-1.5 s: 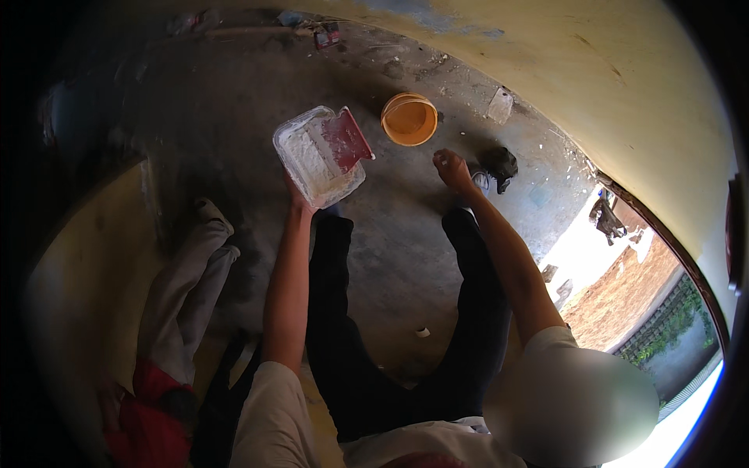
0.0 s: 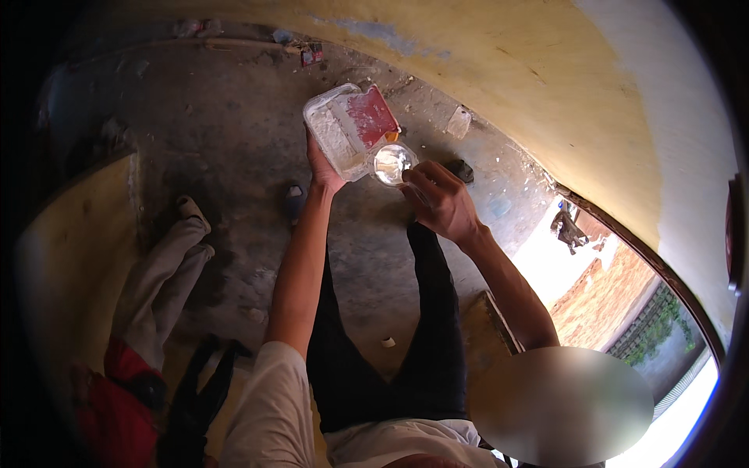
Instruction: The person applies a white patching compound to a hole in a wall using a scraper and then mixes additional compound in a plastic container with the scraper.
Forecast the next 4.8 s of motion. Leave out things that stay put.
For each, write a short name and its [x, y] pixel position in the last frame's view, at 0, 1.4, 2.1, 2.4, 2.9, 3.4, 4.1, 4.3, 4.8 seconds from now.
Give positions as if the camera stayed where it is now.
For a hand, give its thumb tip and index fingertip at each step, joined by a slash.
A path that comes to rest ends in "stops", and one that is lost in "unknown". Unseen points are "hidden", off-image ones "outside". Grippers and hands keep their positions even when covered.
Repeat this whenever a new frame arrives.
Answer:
clear plastic container of compound: [345, 131] hidden [347, 241] [415, 347] [473, 442] [522, 453] [530, 380] [525, 334] [539, 392]
red plastic scraper: [372, 116] hidden [509, 270] outside outside [602, 450] outside hidden outside
small clear plastic cup: [394, 164] [387, 125] hidden hidden hidden hidden hidden hidden hidden
right hand: [408, 191]/[408, 178] [384, 145]/[389, 139] [528, 297]/[562, 249] outside unknown

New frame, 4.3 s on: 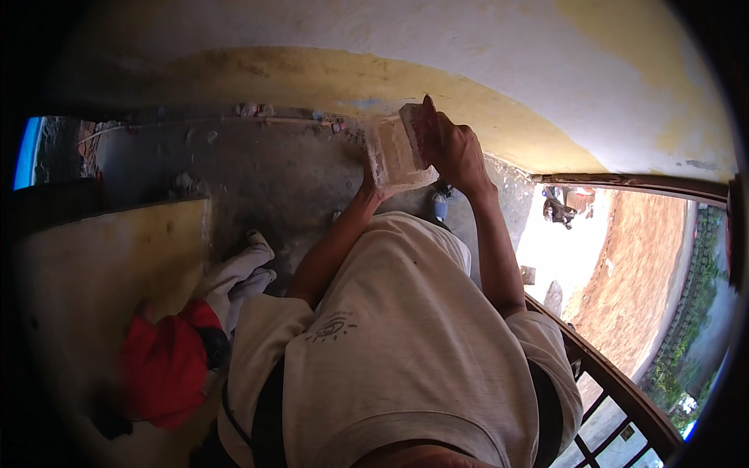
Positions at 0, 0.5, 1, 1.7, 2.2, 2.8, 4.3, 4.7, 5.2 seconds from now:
clear plastic container of compound: [399, 150] [401, 152] [407, 157] [393, 155] [401, 152] [396, 154] [399, 169] [395, 160] [393, 164]
red plastic scraper: [420, 132] [418, 148] [417, 155] [413, 150] [420, 149] [419, 155] [407, 162] [430, 157] [407, 155]
left hand: [382, 133]/[410, 127] [396, 133]/[421, 130] [387, 135]/[422, 134] [385, 135]/[413, 130] [382, 130]/[416, 129] [385, 140]/[409, 133] [383, 146]/[406, 146] [385, 143]/[410, 135] [375, 145]/[399, 140]
right hand: [424, 132]/[427, 102] [419, 150]/[425, 129] [415, 154]/[422, 143] [412, 156]/[421, 127] [415, 151]/[427, 122] [419, 162]/[426, 129] [411, 173]/[407, 148] [427, 161]/[438, 140] [411, 170]/[404, 140]

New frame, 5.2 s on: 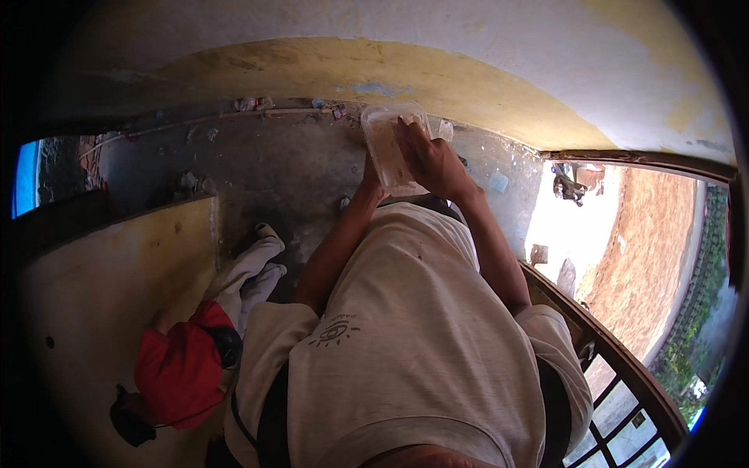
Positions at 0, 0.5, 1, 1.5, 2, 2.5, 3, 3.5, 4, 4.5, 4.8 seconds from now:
clear plastic container of compound: [393, 150] [395, 146] [400, 142] [393, 136] [343, 162] [338, 180] [337, 168] [319, 143] [338, 142] [371, 148] [439, 155]
red plastic scraper: [405, 142] [425, 142] [409, 137] [408, 130] [369, 163] [348, 188] [350, 178] [335, 155] [349, 156] [378, 164] [462, 157]
left hand: [373, 132]/[397, 125] [382, 126]/[412, 121] [373, 124]/[407, 122] [373, 120]/[400, 111] [322, 145]/[350, 133] [320, 160]/[352, 158] [323, 146]/[359, 144] [305, 119]/[347, 125] [317, 107]/[368, 122] [359, 121]/[401, 136] [430, 128]/[459, 135]
right hand: [411, 157]/[400, 126] [430, 144]/[430, 132] [407, 148]/[407, 121] [406, 137]/[411, 112] [366, 166]/[379, 147] [347, 192]/[352, 163] [351, 177]/[361, 171] [335, 154]/[345, 151] [351, 154]/[359, 152] [377, 167]/[387, 160] [461, 167]/[479, 143]

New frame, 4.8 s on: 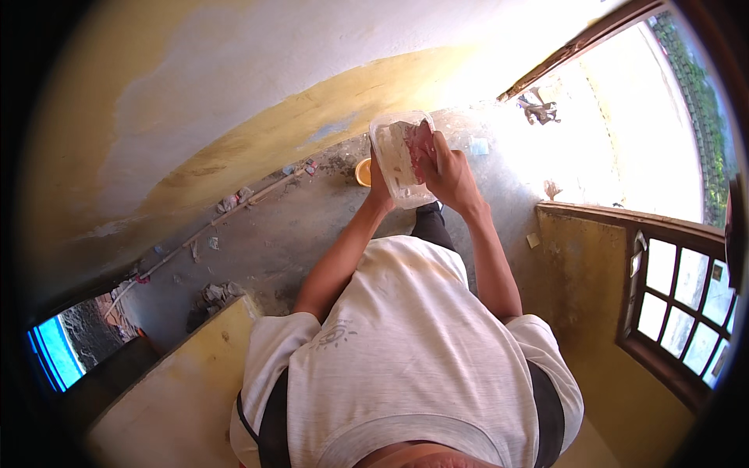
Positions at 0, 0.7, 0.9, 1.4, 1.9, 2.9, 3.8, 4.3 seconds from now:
clear plastic container of compound: [403, 159] [465, 101] [464, 98] [449, 102] [450, 100] [463, 92] [459, 90] [449, 92]
red plastic scraper: [419, 150] [488, 89] [469, 86] [466, 91] [465, 85] [488, 68] [487, 68] [463, 75]
left hand: [382, 141]/[409, 132] [450, 88]/[468, 81] [440, 90]/[461, 82] [422, 88]/[450, 82] [421, 86]/[448, 79] [450, 82]/[469, 73] [444, 76]/[463, 67] [434, 80]/[452, 73]
right hand: [423, 158]/[425, 129] [493, 102]/[491, 84] [478, 99]/[476, 84] [472, 97]/[472, 85] [477, 98]/[476, 84] [499, 77]/[495, 67] [498, 80]/[499, 78] [474, 84]/[477, 84]

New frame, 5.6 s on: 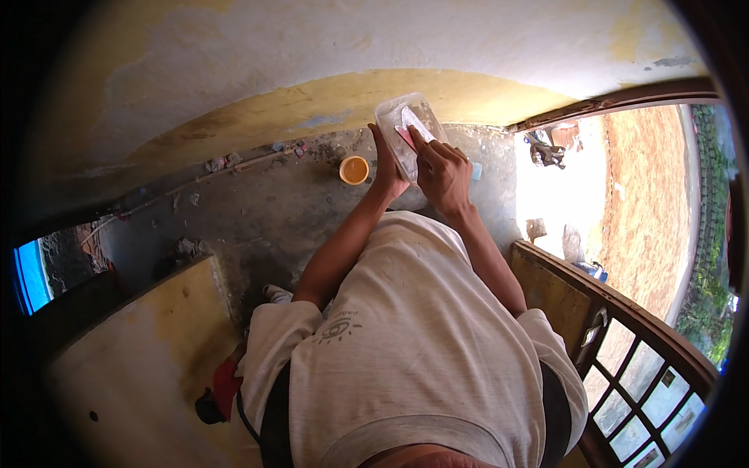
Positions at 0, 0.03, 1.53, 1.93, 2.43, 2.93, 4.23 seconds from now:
red plastic scraper: [412, 129] [412, 129] [410, 131] [398, 142] [389, 151] [379, 157] [424, 127]
right hand: [422, 153]/[410, 128] [420, 155]/[408, 131] [421, 146]/[409, 129] [409, 158]/[396, 133] [394, 169]/[386, 140] [384, 183]/[371, 155] [428, 137]/[426, 114]

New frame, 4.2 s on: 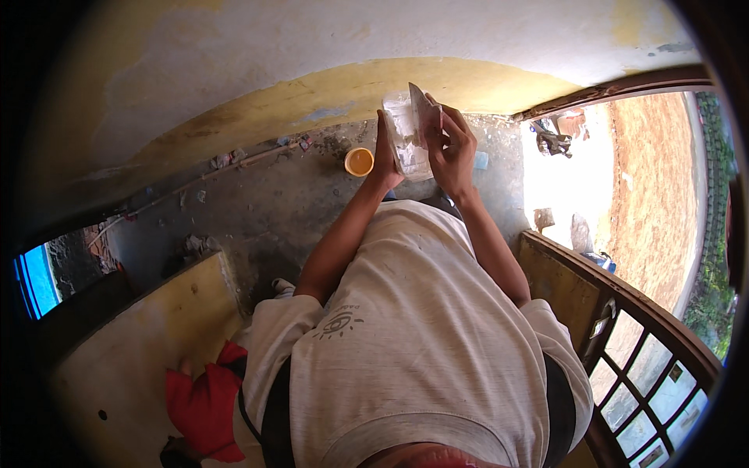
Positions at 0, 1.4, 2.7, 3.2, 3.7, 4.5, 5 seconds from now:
red plastic scraper: [425, 116] [440, 128] [418, 131] [418, 131] [416, 129] [426, 133] [434, 127]
right hand: [429, 125]/[427, 102] [449, 133]/[447, 129] [423, 128]/[427, 126] [418, 118]/[421, 119] [418, 123]/[423, 122] [424, 131]/[427, 128] [433, 120]/[436, 123]

